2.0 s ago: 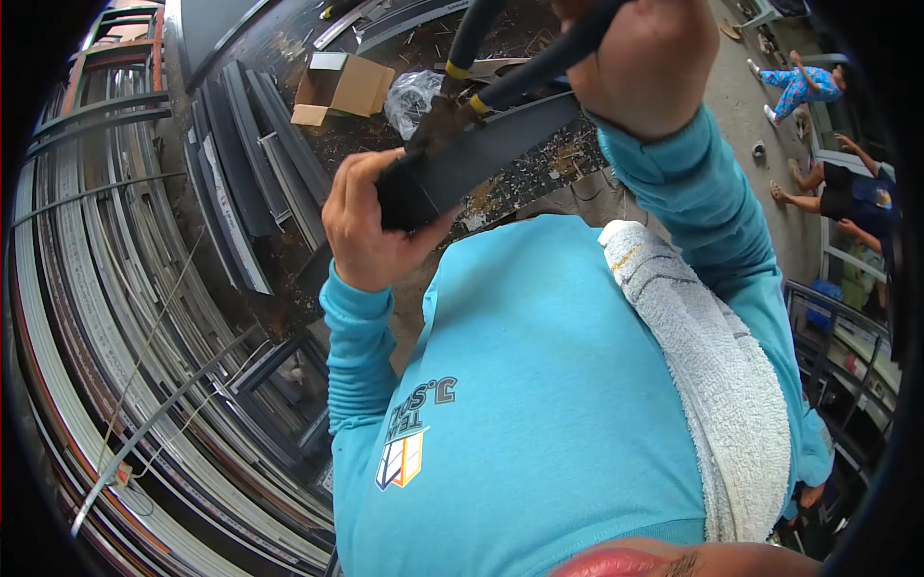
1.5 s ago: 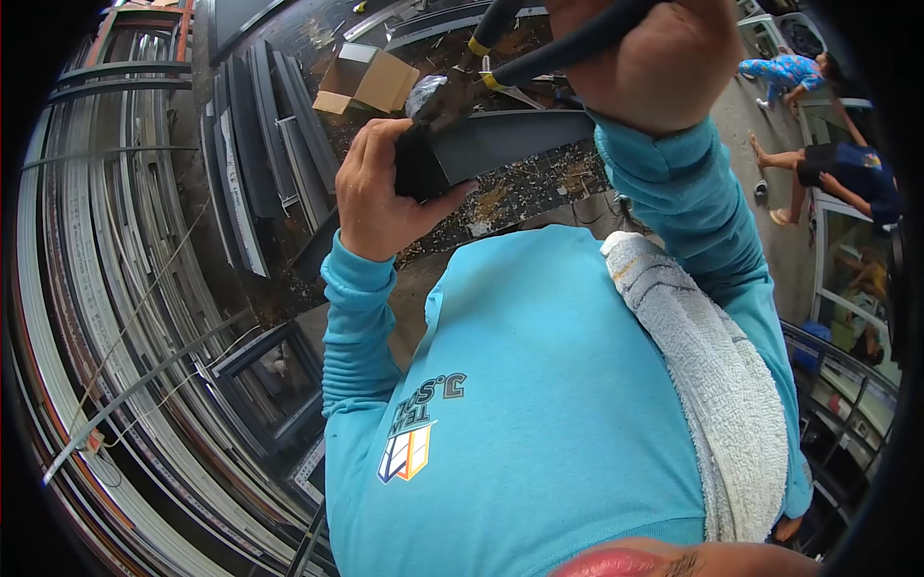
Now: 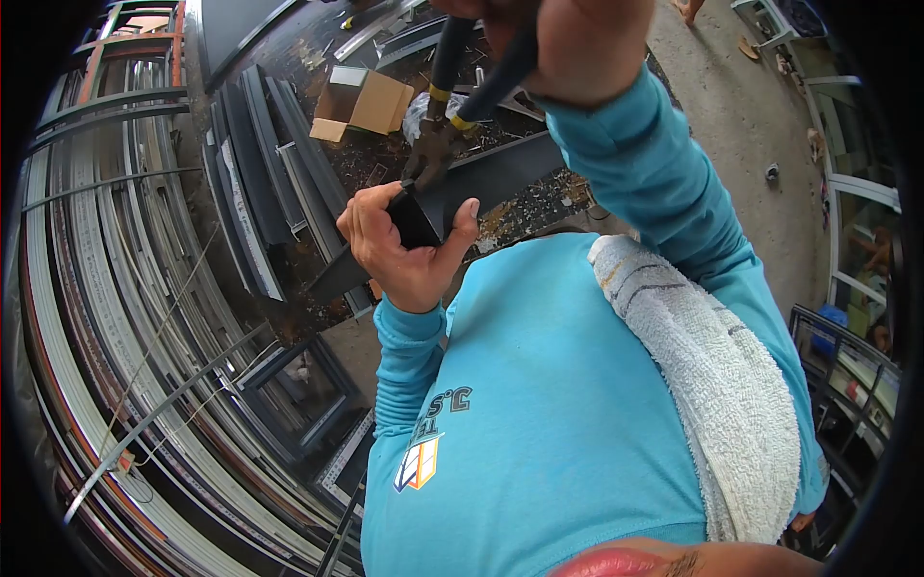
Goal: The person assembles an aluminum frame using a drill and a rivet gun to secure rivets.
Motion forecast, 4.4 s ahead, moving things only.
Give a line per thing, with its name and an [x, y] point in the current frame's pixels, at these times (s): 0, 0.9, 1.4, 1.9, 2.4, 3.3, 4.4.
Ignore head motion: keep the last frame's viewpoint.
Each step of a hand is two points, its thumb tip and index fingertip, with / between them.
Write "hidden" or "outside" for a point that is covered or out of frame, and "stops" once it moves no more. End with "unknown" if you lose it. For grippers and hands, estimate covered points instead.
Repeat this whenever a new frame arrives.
dark L-shaped aluminum frame: [430, 211] [429, 215] [430, 228] [436, 227] [435, 229] [431, 219] [417, 199]
pliers with black and yellow handles: [455, 98] [506, 124] [533, 171] [498, 99] [528, 153] [506, 112] [474, 69]
left hand: [470, 204]/[404, 187] [482, 208]/[408, 183] [473, 221]/[413, 194] [479, 218]/[415, 199] [484, 215]/[415, 198] [469, 202]/[412, 191] [458, 189]/[395, 177]
right hand: outside [641, 13]/outside [680, 125]/[683, 79] outside [672, 84]/[681, 63] [631, 4]/outside outside

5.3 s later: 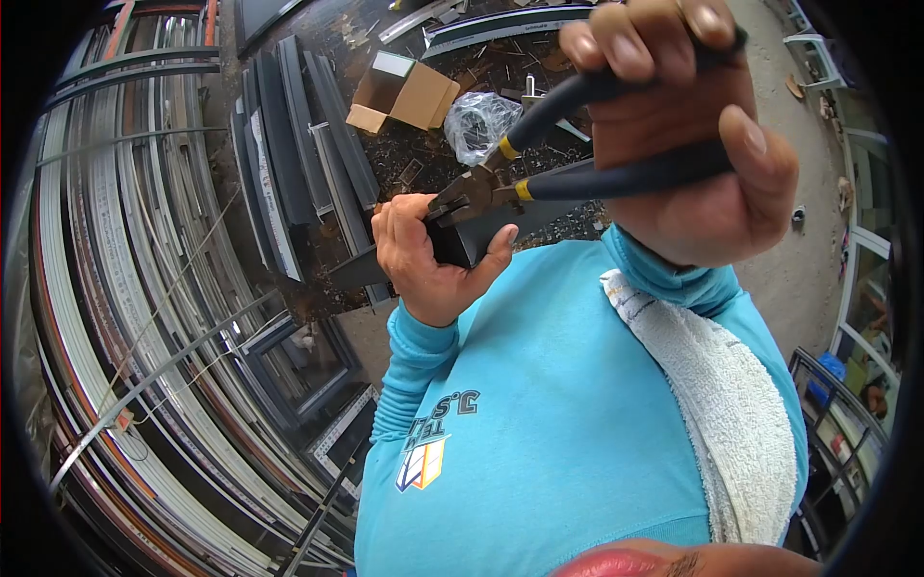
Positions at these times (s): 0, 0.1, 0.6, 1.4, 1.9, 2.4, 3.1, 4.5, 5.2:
dark L-shaped aluminum frame: [462, 238] [463, 240] [462, 226] [445, 129] [375, 98] [301, 172] [289, 363] [429, 258] [428, 254]
pliers with black and yellow handles: [556, 159] [555, 169] [686, 63] [636, 92] [636, 92] [636, 92] [636, 92] hidden hidden
notched wooden block: [391, 221] [391, 221] [391, 221] [391, 221] [391, 221] [391, 221] [391, 221] [392, 235] [417, 242]
left hand: [508, 228]/[446, 206] [509, 229]/[446, 205] [471, 261]/[445, 194] [434, 156]/[411, 104] [302, 72]/[334, 78] [208, 195]/[233, 161] [228, 388]/[218, 346] [421, 273]/[398, 269] [435, 283]/[418, 278]
right hand: [758, 68]/[733, 10] [760, 144]/[750, 70] unknown

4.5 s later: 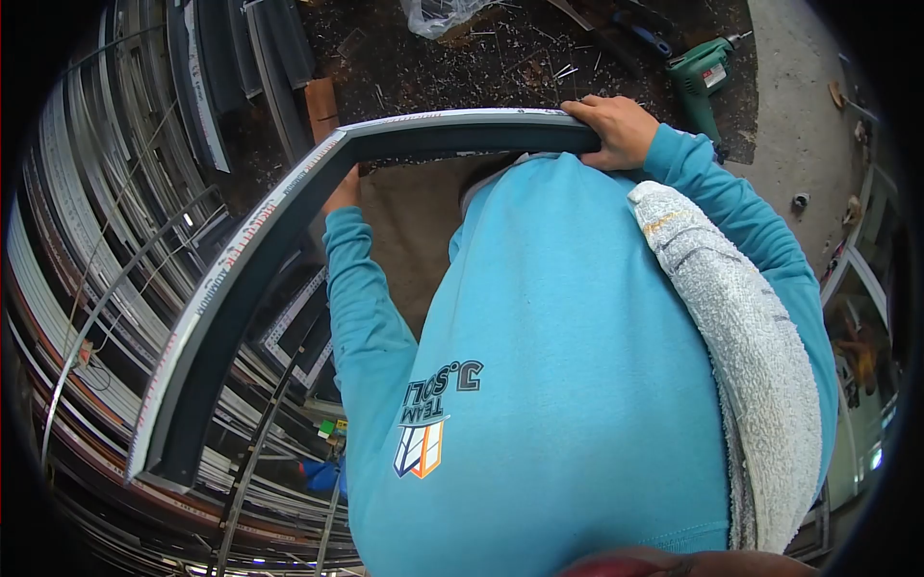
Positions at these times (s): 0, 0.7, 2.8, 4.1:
green electric drill: [702, 75] [702, 75] [707, 279] [445, 153]
notched wooden block: [323, 115] [350, 124] stops
left hand: [358, 158]/[334, 153] [371, 171]/[353, 164] [365, 164]/[350, 139] [367, 161]/[330, 132]
right hand: [586, 153]/[565, 102] [570, 140]/[547, 96] [723, 208]/[759, 160] [466, 168]/[442, 137]

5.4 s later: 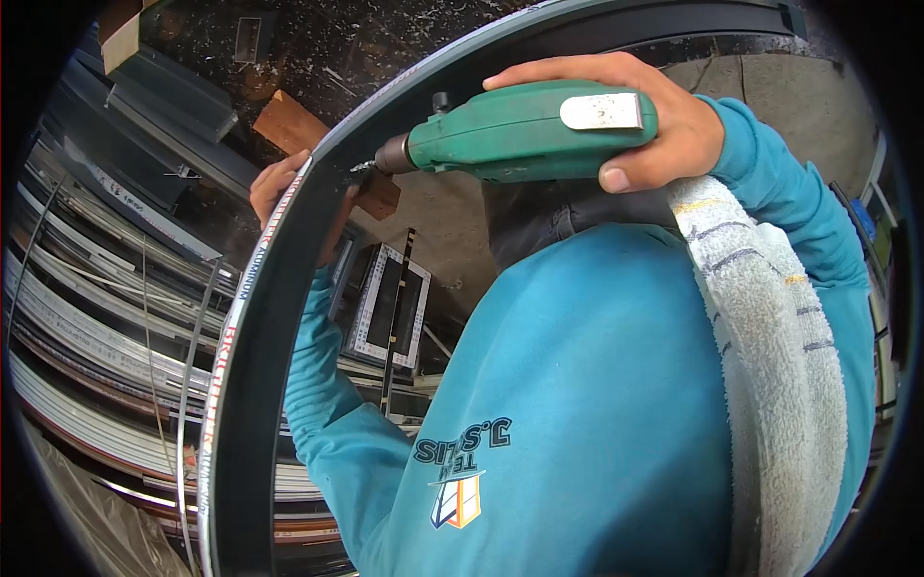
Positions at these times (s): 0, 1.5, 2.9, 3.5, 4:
dark L-shaped aluminum frame: [325, 166] [326, 163] [332, 234] [320, 119] [320, 138]
metal file with blue handle: hidden hidden hidden [481, 243] [508, 293]
left hand: [352, 181]/[293, 170] [344, 184]/[284, 168] [517, 203]/[461, 212] [536, 12]/[521, 9] [584, 54]/outside

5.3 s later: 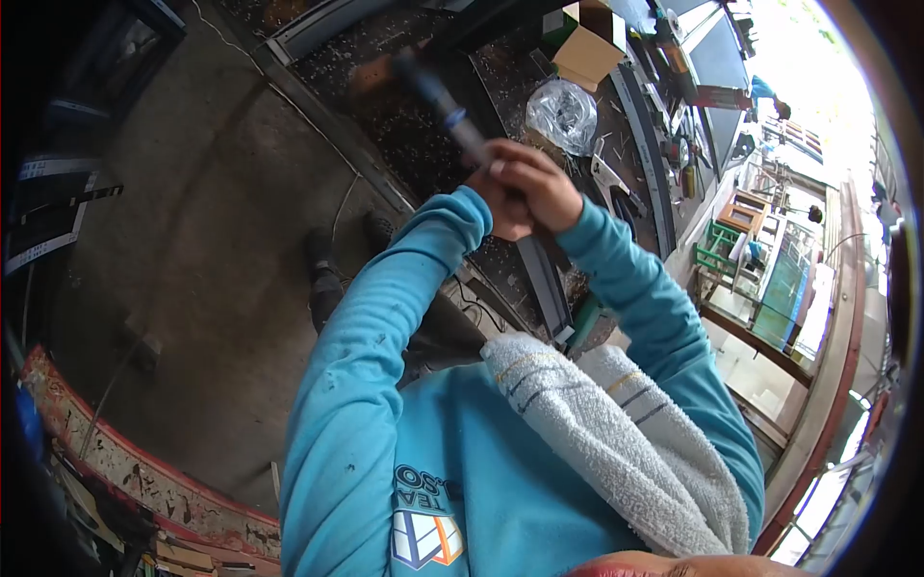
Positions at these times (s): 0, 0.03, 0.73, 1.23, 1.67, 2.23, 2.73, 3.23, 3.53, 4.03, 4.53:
dark L-shaped aluminum frame: [450, 65] [453, 67] [422, 87] [442, 76] [412, 69] [361, 77] [354, 75] [349, 70] [344, 67] [338, 68] [335, 70]
green electric drill: [585, 317] [585, 317] [585, 317] [585, 317] [585, 317] [597, 313] [613, 387] [458, 215] [451, 184] [454, 181] [462, 176]
metal file with blue handle: [462, 130] [443, 150] [618, 161] [636, 185] stops
left hand: [524, 235]/[534, 190] [526, 235]/[538, 191] [545, 227]/[528, 194] [482, 190]/[474, 162] [399, 85]/[434, 32] [382, 82]/[420, 45] [383, 82]/[420, 44] [386, 86]/[422, 49] [385, 87]/[423, 49] [377, 81]/[421, 48] [372, 80]/[419, 47]
right hand: [496, 177]/[476, 166] [492, 184]/[473, 174] [620, 203]/[625, 175] [614, 258]/[626, 233] [605, 300]/[624, 297] [581, 306]/[615, 317] [629, 368]/[639, 357] [539, 261]/[542, 184] [512, 226]/[521, 158] [512, 217]/[508, 160] [520, 209]/[509, 160]

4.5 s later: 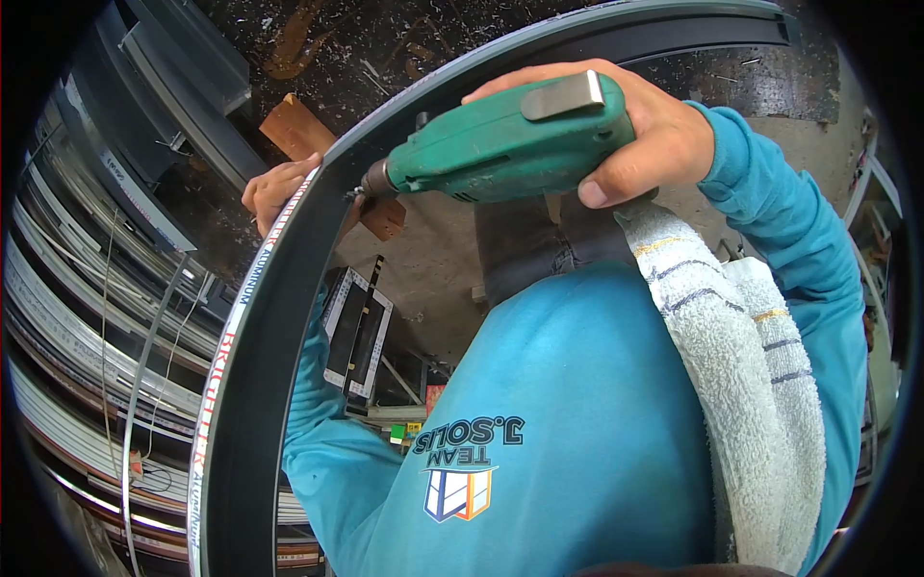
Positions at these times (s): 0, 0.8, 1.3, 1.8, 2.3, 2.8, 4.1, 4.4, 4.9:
dark L-shaped aluminum frame: [335, 173] [329, 177] [338, 172] [279, 135] stops
green electric drill: [505, 141] [452, 98] hidden hidden hidden [820, 53] stops
silver hand rivet gun: hidden hidden hidden hidden hidden hidden [700, 78] [600, 169] [411, 180]
small blind rivet: hidden hidden hidden hidden hidden hidden outside [486, 184] [285, 156]
left hand: [351, 191]/[305, 172] [354, 185]/[307, 173] [353, 189]/[294, 174] [394, 197]/[383, 254] outside outside outside [451, 173]/[470, 163] [294, 158]/[251, 134]
right hand: [584, 194]/[498, 131] [517, 111]/[499, 126] unknown

